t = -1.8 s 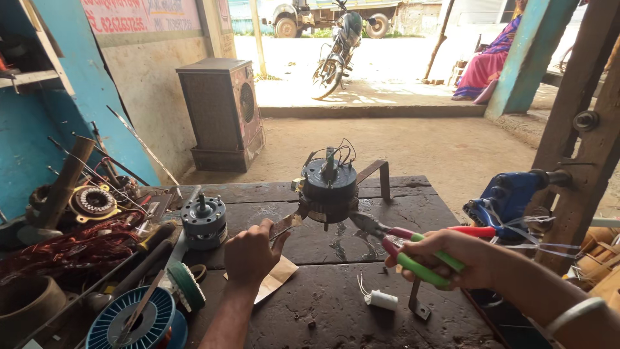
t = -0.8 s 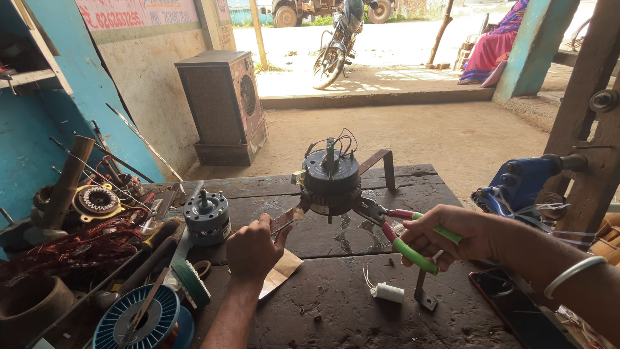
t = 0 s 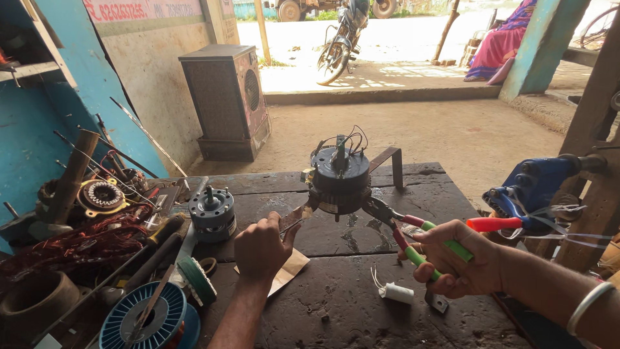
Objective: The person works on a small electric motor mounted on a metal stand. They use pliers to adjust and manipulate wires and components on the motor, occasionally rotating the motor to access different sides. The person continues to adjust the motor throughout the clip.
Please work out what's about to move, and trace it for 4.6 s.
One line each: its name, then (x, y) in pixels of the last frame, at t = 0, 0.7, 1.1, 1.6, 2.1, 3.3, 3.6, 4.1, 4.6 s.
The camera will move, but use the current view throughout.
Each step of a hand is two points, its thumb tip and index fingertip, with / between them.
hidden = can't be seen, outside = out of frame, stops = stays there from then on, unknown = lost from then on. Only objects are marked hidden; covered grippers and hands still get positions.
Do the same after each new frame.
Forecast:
pliers with green and red handles: (402, 228) (397, 230) (402, 223) (403, 229) (403, 230) (401, 226) (399, 232) (396, 237) (378, 302)
right hand: (417, 235)/(404, 252) (412, 251)/(393, 259) (424, 239)/(404, 251) (413, 238)/(403, 251) (420, 250)/(402, 257) (400, 245)/(411, 256) (397, 260)/(401, 261) (398, 274)/(394, 261) outside/(371, 330)

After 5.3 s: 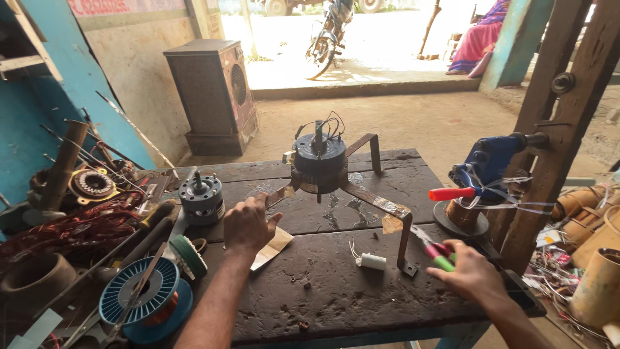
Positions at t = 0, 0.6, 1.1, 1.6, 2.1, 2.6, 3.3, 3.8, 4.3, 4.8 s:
thin red-handled screwdriver: (271, 207) hidden hidden hidden hidden (255, 231) stops
left hand: (282, 216)/(263, 197) (283, 221)/(263, 199) (290, 199)/(286, 196) (286, 205)/(286, 204) (285, 206)/(286, 204) (289, 202)/(276, 199) (278, 204)/(272, 201) stops
right hand: (429, 270)/(447, 241) (339, 180)/(351, 153) (337, 187)/(347, 155) stops

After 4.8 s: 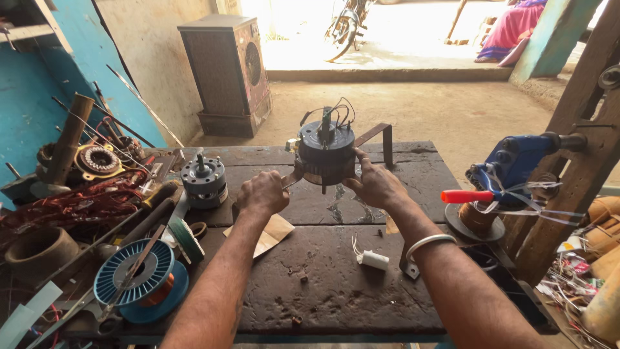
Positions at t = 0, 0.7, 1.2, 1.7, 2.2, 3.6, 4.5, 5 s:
left hand: (281, 190)/(275, 190) (280, 185)/(275, 184) (282, 185)/(277, 185) (277, 179)/(273, 175) (286, 197)/(280, 185) (287, 168)/(285, 156) (290, 133)/(289, 123) (291, 185)/(277, 195)

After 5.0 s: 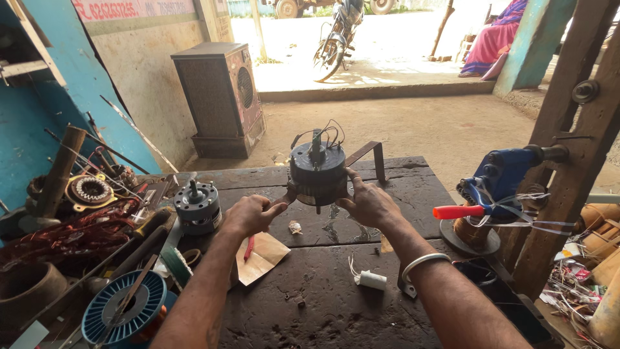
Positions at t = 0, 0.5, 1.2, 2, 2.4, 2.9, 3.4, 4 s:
left hand: (285, 207)/(271, 217) (286, 206)/(267, 213) (285, 206)/(266, 214) (286, 206)/(265, 212) (288, 204)/(265, 208) (287, 204)/(268, 212) (289, 201)/(272, 204) (287, 204)/(267, 212)

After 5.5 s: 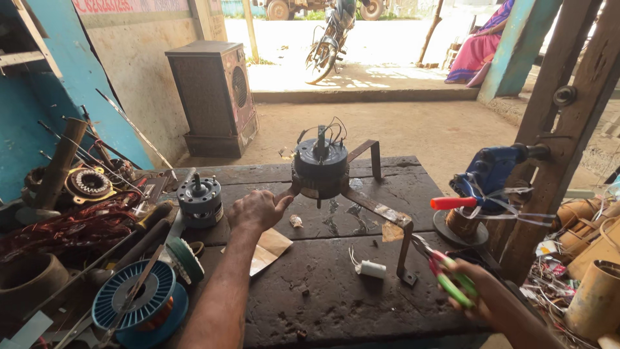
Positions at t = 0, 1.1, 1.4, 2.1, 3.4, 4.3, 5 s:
pliers with green and red handles: (437, 263) (350, 222) (370, 220) (375, 209) stops
right hand: (449, 262)/(439, 276) (354, 240)/(333, 241) (379, 230)/(363, 246) (385, 217)/(377, 240) (384, 210)/(372, 232) (385, 208)/(383, 235) (402, 213)/(381, 234)

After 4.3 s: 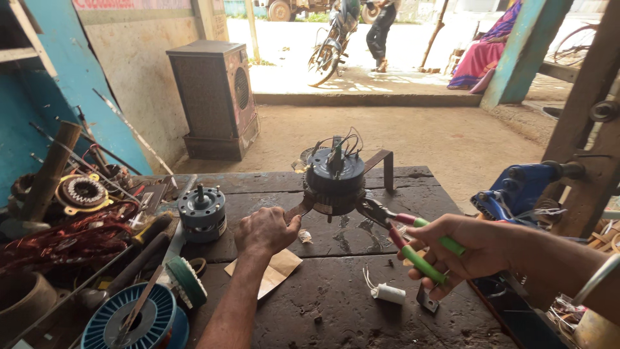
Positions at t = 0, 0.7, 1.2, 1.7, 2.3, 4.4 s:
pliers with green and red handles: (398, 226) (398, 229) (400, 228) (395, 228) (389, 267) (340, 282)
right hand: (408, 229)/(405, 258) (430, 237)/(405, 259) (436, 287)/(419, 262) (409, 258)/(399, 265) (390, 298)/(363, 278) (358, 286)/(365, 272)

